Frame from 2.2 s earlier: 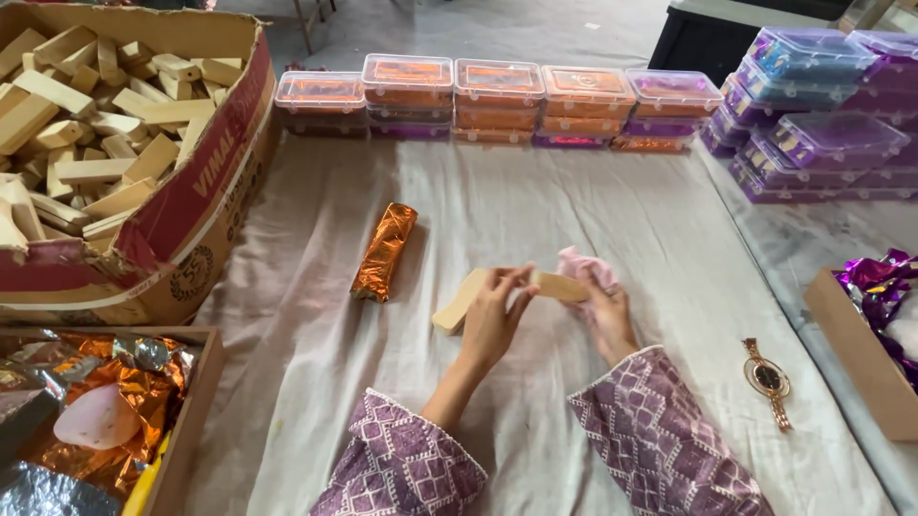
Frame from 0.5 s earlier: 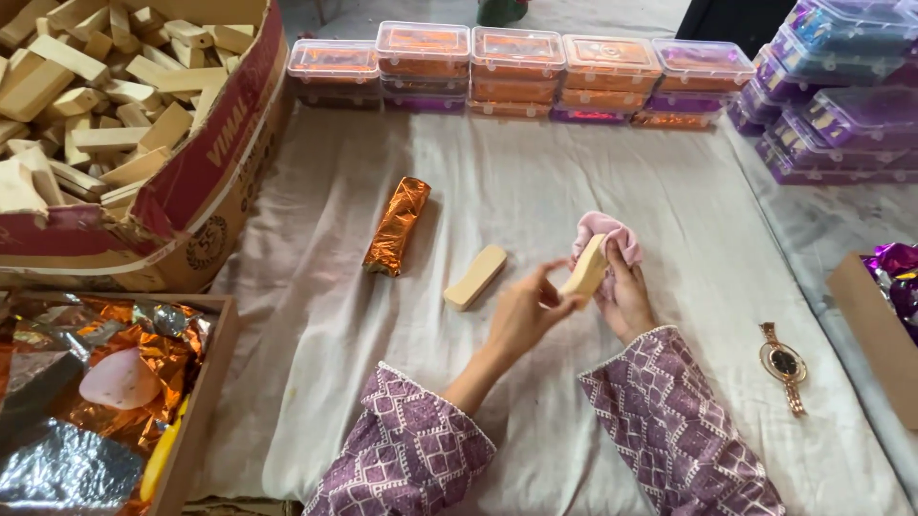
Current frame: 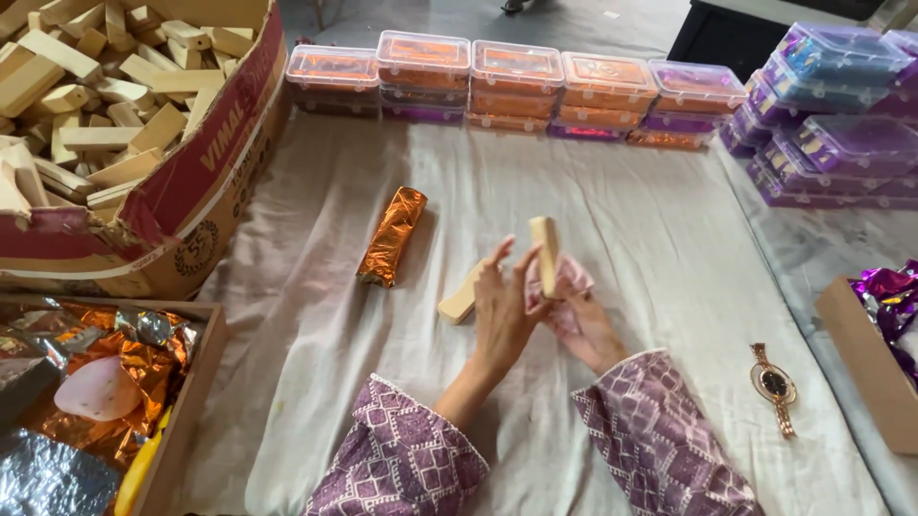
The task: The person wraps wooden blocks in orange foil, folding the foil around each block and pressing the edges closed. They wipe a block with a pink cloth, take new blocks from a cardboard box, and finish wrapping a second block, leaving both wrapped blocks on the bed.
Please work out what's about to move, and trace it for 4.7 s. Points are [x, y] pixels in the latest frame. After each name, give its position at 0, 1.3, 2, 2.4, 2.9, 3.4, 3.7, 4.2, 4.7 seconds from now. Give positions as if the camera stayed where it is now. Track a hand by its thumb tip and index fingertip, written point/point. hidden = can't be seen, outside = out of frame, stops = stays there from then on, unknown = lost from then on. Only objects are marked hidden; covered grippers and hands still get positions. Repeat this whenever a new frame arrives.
pale wooden block: [545, 255] [522, 275] [523, 271] stops
pale wooden block: [465, 292] [518, 310] [513, 271] [569, 291] [546, 264] [542, 288] [584, 301] [600, 306] [565, 262]
pink cloth: [562, 285] [583, 284] [594, 275] [576, 273] [559, 298] [571, 288] [612, 276] [605, 263] [556, 287]
left hand: [557, 308]/[537, 248] [512, 335]/[507, 253] [514, 301]/[506, 246] [568, 321]/[554, 271] [564, 317]/[550, 262] [543, 292]/[523, 246] [570, 320]/[566, 290] [588, 343]/[588, 307] [557, 306]/[532, 253]
right hand: [564, 281]/[546, 268] [586, 272]/[579, 271] [643, 260]/[593, 243] [611, 263]/[562, 259] [580, 273]/[548, 272] [572, 273]/[559, 271] [638, 259]/[608, 259] [624, 261]/[595, 253] [578, 275]/[556, 261]

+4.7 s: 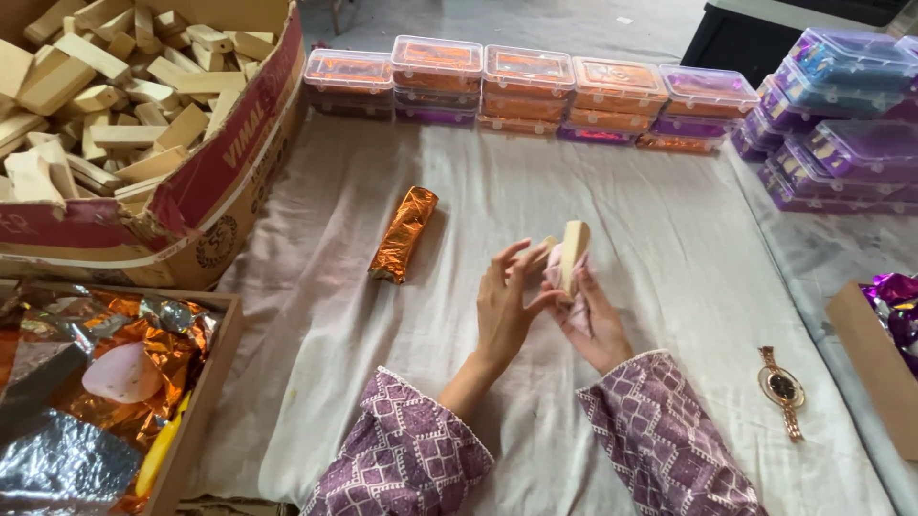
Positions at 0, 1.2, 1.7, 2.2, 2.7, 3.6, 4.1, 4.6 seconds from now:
pale wooden block: [574, 257] [586, 281] [538, 275] [607, 307] [563, 255] [598, 310] [553, 260] [558, 281]
pink cloth: [565, 282] [591, 260] [575, 282] [621, 263] [568, 283] [600, 261] [565, 288] [591, 276]
left hand: [565, 299]/[542, 247] [590, 334]/[588, 277] [562, 296]/[519, 229] [588, 331]/[595, 299] [568, 307]/[547, 243] [599, 357]/[594, 282] [569, 315]/[548, 246] [564, 296]/[536, 244]
right hand: [586, 271]/[566, 257] [611, 267]/[580, 261] [572, 277]/[561, 269] [635, 261]/[612, 259] [582, 273]/[563, 261] [628, 264]/[596, 262] [580, 273]/[554, 266] [594, 267]/[582, 260]

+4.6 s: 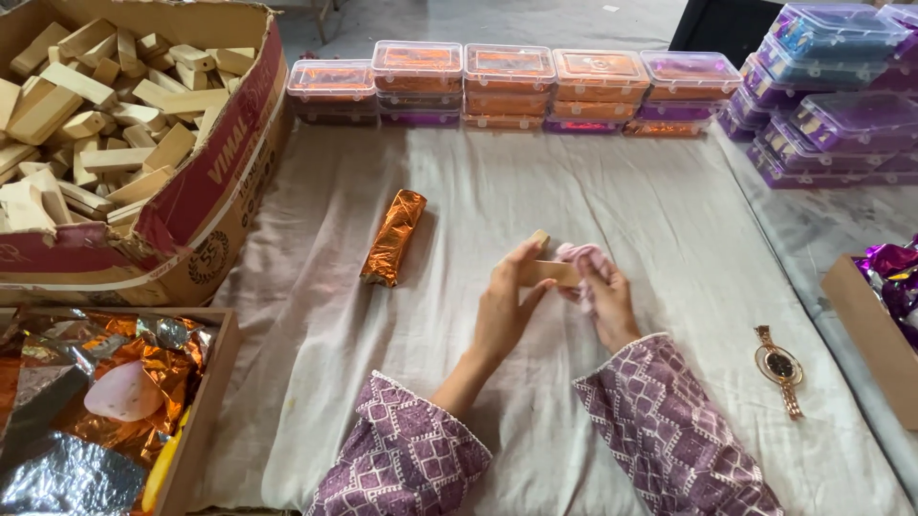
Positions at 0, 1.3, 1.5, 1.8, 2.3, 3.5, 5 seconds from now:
pale wooden block: [549, 274] [566, 263] [552, 251] [556, 254] [546, 271] [542, 257] [551, 279]
pink cloth: [582, 267] [576, 297] [563, 305] [577, 302] [577, 283] [568, 287] [581, 293]
left hand: [555, 289]/[524, 238] [570, 327]/[562, 256] [555, 308]/[547, 243] [562, 306]/[553, 253] [534, 267]/[520, 240] [559, 297]/[513, 230] [556, 303]/[517, 240]
right hand: [585, 257]/[573, 251] [587, 264]/[550, 265] [572, 265]/[540, 269] [574, 264]/[561, 250] [576, 258]/[562, 254] [568, 268]/[557, 261] [571, 275]/[564, 269]

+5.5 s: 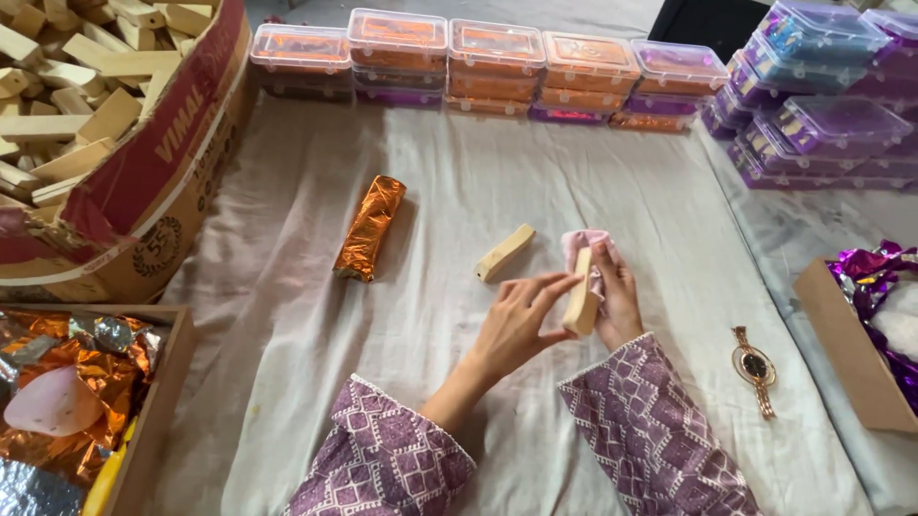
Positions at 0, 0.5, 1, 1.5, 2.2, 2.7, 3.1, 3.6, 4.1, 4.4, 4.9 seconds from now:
pale wooden block: [505, 252] [505, 252] [505, 252] [518, 258] [528, 272] [528, 272] [528, 272] [528, 272] [528, 272] [528, 272] [483, 281]
pale wooden block: [582, 291] [522, 254] [564, 242] [558, 243] [525, 241] [511, 247] [511, 254] [511, 261] [516, 251] [516, 234] [483, 219]
pink cloth: [590, 255] [542, 282] [565, 280] [581, 279] [546, 288] [603, 273] [541, 262] [244, 233] [258, 235] stops
left hand: [575, 342]/[578, 277] [542, 298]/[517, 233] [521, 279]/[494, 238] [509, 276]/[499, 255] [527, 275]/[505, 239] [499, 260]/[494, 246] [540, 290]/[527, 257] [289, 235]/[232, 236] [512, 273]/[499, 247] [507, 268]/[506, 249] [504, 301]/[458, 243]
right hand: [602, 247]/[588, 239] [540, 273]/[538, 250] [575, 265]/[581, 241] [582, 258]/[587, 250] [538, 278]/[540, 264] [607, 256]/[625, 255] [582, 283]/[558, 248] [554, 269]/[556, 247] [534, 280]/[540, 263] [554, 260]/[565, 242] [498, 255]/[493, 217]

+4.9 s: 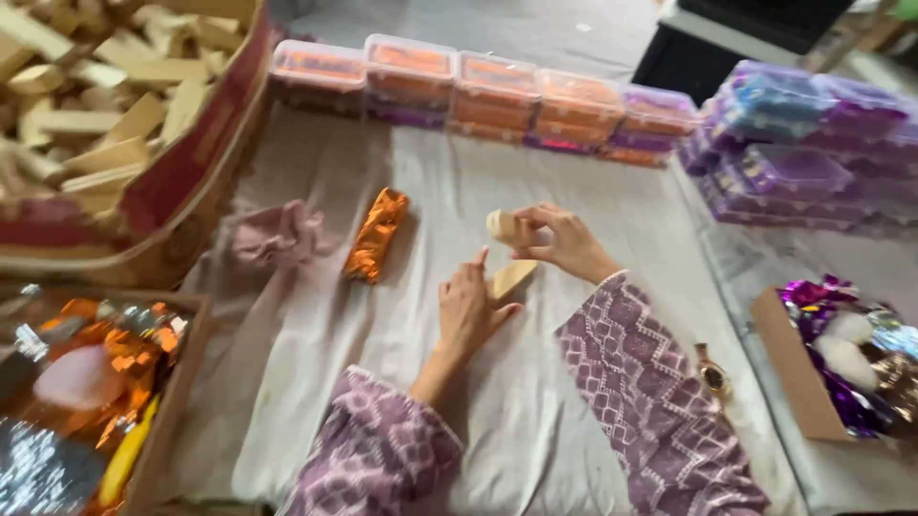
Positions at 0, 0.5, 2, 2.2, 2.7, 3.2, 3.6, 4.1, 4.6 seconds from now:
pale wooden block: [512, 278] hidden [526, 268] [526, 266] [527, 267] [521, 274] stops
pale wooden block: [506, 226] [517, 281] stops
left hand: [519, 301]/[482, 247] [497, 293]/[496, 253] [504, 295]/[499, 244] [505, 290]/[496, 241] [500, 292]/[493, 245] [486, 263]/[444, 241] [284, 127]/[254, 103] [166, 141]/[143, 130] [41, 282]/[25, 288]
right hand: [517, 259]/[513, 225] [523, 300]/[516, 270] [539, 303]/[532, 264] [539, 301]/[534, 264] [538, 298]/[538, 261] [674, 261]/[764, 176] [661, 319]/[638, 293] [435, 384]/[459, 383] [413, 401]/[441, 397]

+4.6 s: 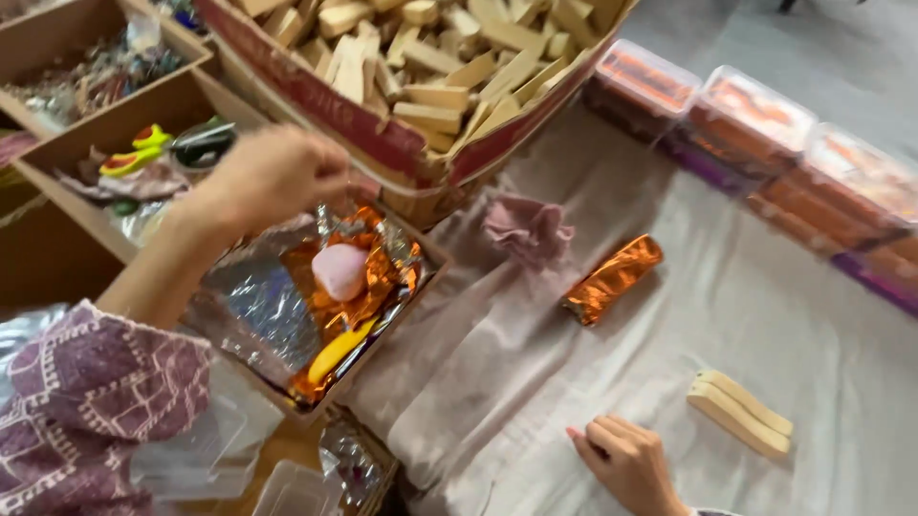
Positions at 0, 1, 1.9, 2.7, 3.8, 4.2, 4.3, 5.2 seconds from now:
smooth pink stone: [340, 269] [285, 201] hidden [513, 294] stops
orange and silver foil sheet: [356, 272] [328, 248] [859, 317] [849, 342] [809, 388] [814, 356] [834, 344] [804, 315]
left hand: [360, 172]/[344, 170] [308, 243]/[278, 193] [549, 324]/[537, 255] [807, 293]/[779, 289] [811, 299]/[786, 290] [839, 277]/[836, 250] [871, 321]/[867, 296] [772, 313]/[798, 294]
right hand: [570, 432]/[601, 448] [374, 255]/[351, 238] [916, 356]/outside outside [865, 355]/[871, 347] [870, 335]/[866, 341] [882, 327]/[875, 334] [803, 371]/[798, 352]

